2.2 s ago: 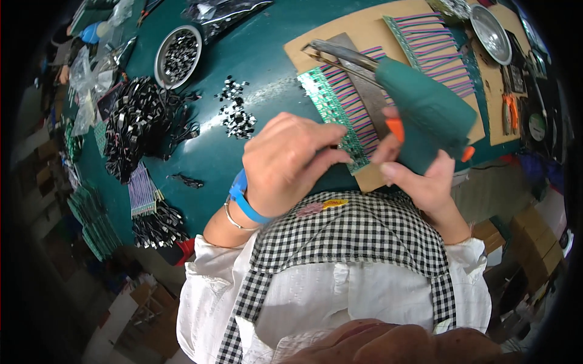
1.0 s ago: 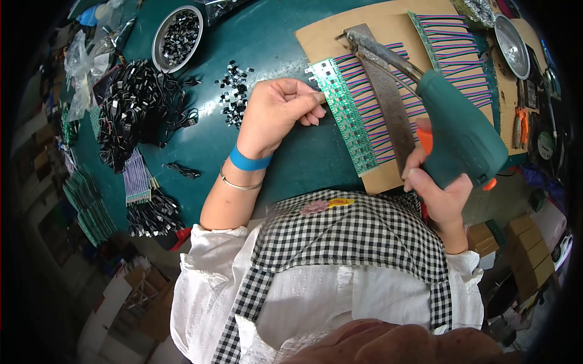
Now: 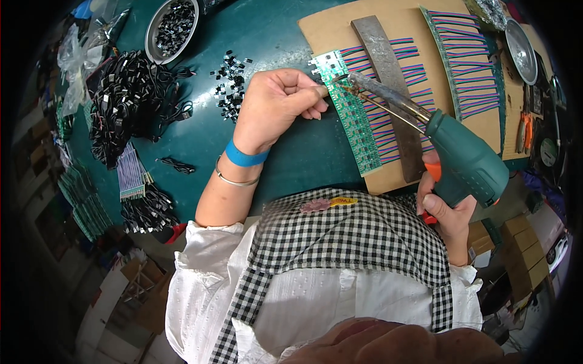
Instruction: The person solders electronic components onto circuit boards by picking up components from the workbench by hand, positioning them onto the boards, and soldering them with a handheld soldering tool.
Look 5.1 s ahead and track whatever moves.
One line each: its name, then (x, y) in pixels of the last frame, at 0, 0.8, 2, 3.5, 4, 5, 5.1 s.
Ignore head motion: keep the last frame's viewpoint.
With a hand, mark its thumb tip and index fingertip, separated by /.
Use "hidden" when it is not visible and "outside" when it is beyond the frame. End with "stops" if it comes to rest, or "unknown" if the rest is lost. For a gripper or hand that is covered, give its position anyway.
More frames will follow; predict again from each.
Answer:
green soldering gun with orange trigger: (455, 147) (449, 145) (505, 146) (504, 130) (461, 109) (449, 105) (446, 111)
left hand: (320, 90)/(322, 96) (321, 89)/(322, 95) (319, 89)/(320, 94) (234, 82)/(225, 81) (292, 106)/(298, 100) (378, 189)/(380, 175) (378, 181)/(371, 169)
right hand: (423, 198)/(431, 154) (420, 194)/(427, 157) (471, 201)/(471, 140) (462, 184)/(486, 138) (421, 174)/(434, 115) (393, 180)/(413, 113) (387, 178)/(406, 117)

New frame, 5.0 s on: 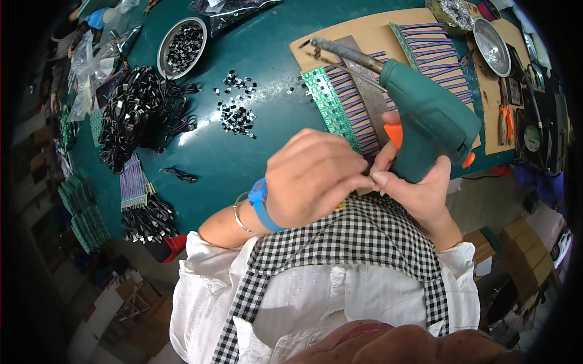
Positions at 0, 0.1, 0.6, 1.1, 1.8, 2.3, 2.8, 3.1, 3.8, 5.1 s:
green soldering gun with orange trigger: (419, 102) (418, 108) (406, 122) (432, 110) (445, 151) (430, 154) (430, 149) (434, 151) (442, 149) (540, 138)
small black electronic component: (370, 175) (363, 170) (363, 177) (342, 144) (319, 111) (319, 110) (321, 110) (321, 109) (322, 109) (315, 113)
left hand: (363, 185)/(362, 170) (362, 178)/(354, 167) (353, 181)/(351, 179) (326, 145)/(327, 147) (313, 109)/(314, 116) (313, 109)/(315, 116) (315, 109)/(316, 116) (315, 108)/(318, 115) (317, 108)/(319, 115) (310, 110)/(313, 116)
right hand: (376, 176)/(389, 114) (371, 177)/(383, 119) (368, 179)/(371, 163) (386, 168)/(399, 114) (419, 195)/(423, 156) (404, 198)/(407, 163) (404, 194)/(409, 160) (406, 191)/(413, 170) (411, 192)/(417, 160) (518, 167)/(516, 125)

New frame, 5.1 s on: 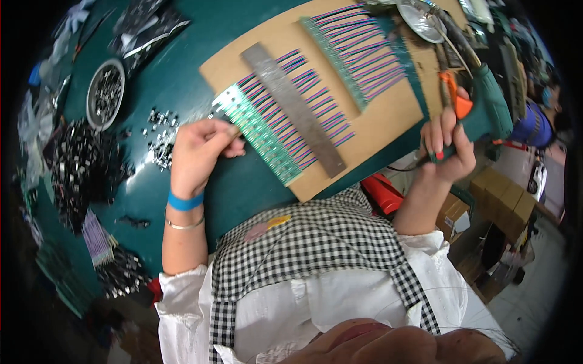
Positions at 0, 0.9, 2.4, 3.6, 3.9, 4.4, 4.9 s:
green soldering gun with orange trigger: (487, 94) (420, 96) (349, 109) (376, 143) (374, 144) (372, 143) (369, 144)
small black electronic component: hidden hidden (306, 190) (247, 133) stops
left hand: (233, 129)/(237, 134) (212, 115)/(203, 115) (302, 200)/(297, 191) (241, 134)/(244, 140) stops
right hand: (466, 130)/(456, 87) (390, 153)/(385, 106) (312, 186)/(313, 123) (356, 195)/(353, 154) (353, 194)/(350, 155) (351, 195)/(348, 156) (349, 197)/(347, 163)

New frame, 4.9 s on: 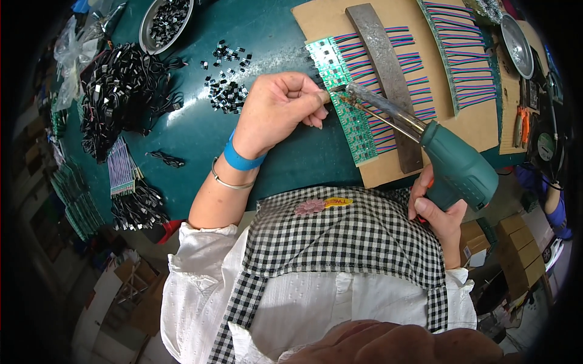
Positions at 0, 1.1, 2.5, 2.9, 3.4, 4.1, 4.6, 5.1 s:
green soldering gun with orange trigger: (452, 156) (471, 157) (457, 149) (469, 151) (491, 147) (542, 120) (544, 139) (524, 121)
left hand: (323, 95)/(325, 102) (323, 94)/(326, 101) (323, 93)/(326, 100) (324, 93)/(327, 100) (322, 92)/(325, 99) (245, 76)/(235, 70) (227, 85)/(216, 83) (231, 85)/(223, 83)
right hand: (416, 202)/(423, 165) (435, 204)/(437, 161) (430, 197)/(435, 154) (435, 197)/(438, 152) (459, 195)/(456, 140) (520, 120)/(526, 106) (511, 157)/(518, 120) (479, 161)/(490, 113)

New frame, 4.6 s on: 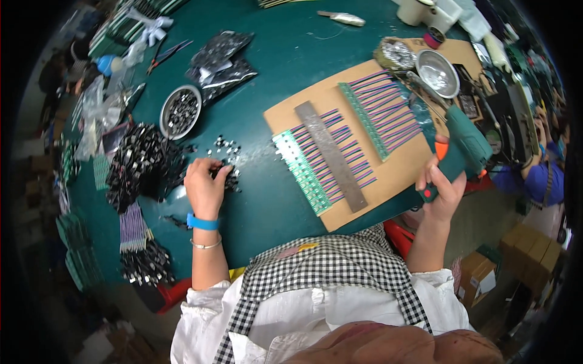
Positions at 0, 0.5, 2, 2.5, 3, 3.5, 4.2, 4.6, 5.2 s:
green soldering gun with orange trigger: (463, 135) (427, 133) (355, 148) (365, 144) (350, 162) (398, 176) (403, 189) (394, 190) (397, 193)
small black electronic component: hidden hidden hidden (326, 213) (316, 211) (294, 176) stops
left hand: (225, 168)/(217, 166) (228, 168)/(222, 167) (330, 215)/(332, 210) (322, 224)/(329, 220) (309, 213)/(313, 212) (290, 176)/(292, 182) (294, 175)/(294, 182) unknown
right hand: (435, 167)/(438, 136) (400, 181)/(404, 144) (330, 203)/(334, 160) (335, 207)/(341, 160) (331, 209)/(332, 170) (374, 217)/(380, 182) (382, 233)/(382, 199) (373, 229)/(378, 206) (378, 235)/(378, 203)

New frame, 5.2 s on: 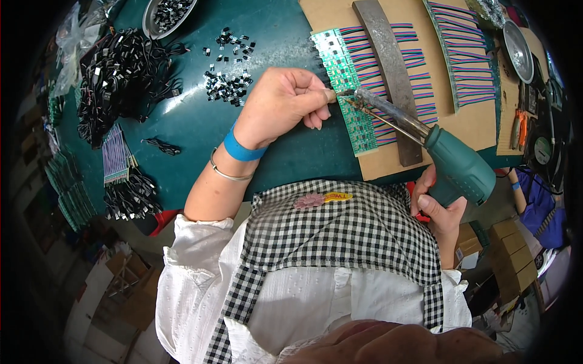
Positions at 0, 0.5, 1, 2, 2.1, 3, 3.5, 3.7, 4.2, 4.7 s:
green soldering gun with orange trigger: (454, 158) (472, 158) (457, 155) (504, 157) (516, 156) (543, 146) (498, 141) (466, 130) (449, 126) (453, 121)
small black electronic component: hidden hidden hidden hidden hidden hidden hidden (395, 198) (388, 200) (384, 185)
left hand: (330, 94)/(329, 103) (332, 94)/(328, 103) (331, 93)/(329, 102) (327, 93)/(328, 100) (317, 92)/(319, 95) (236, 74)/(233, 71) (344, 164)/(349, 155) (367, 210)/(384, 203) (363, 214)/(373, 203) (379, 190)/(378, 177)
right hand: (418, 200)/(427, 160) (438, 203)/(438, 159) (421, 197)/(429, 160) (473, 195)/(475, 143) (485, 194)/(488, 141) (512, 157)/(517, 121) (448, 189)/(458, 131) (405, 191)/(420, 127) (391, 198)/(403, 130) (390, 188)/(410, 123)

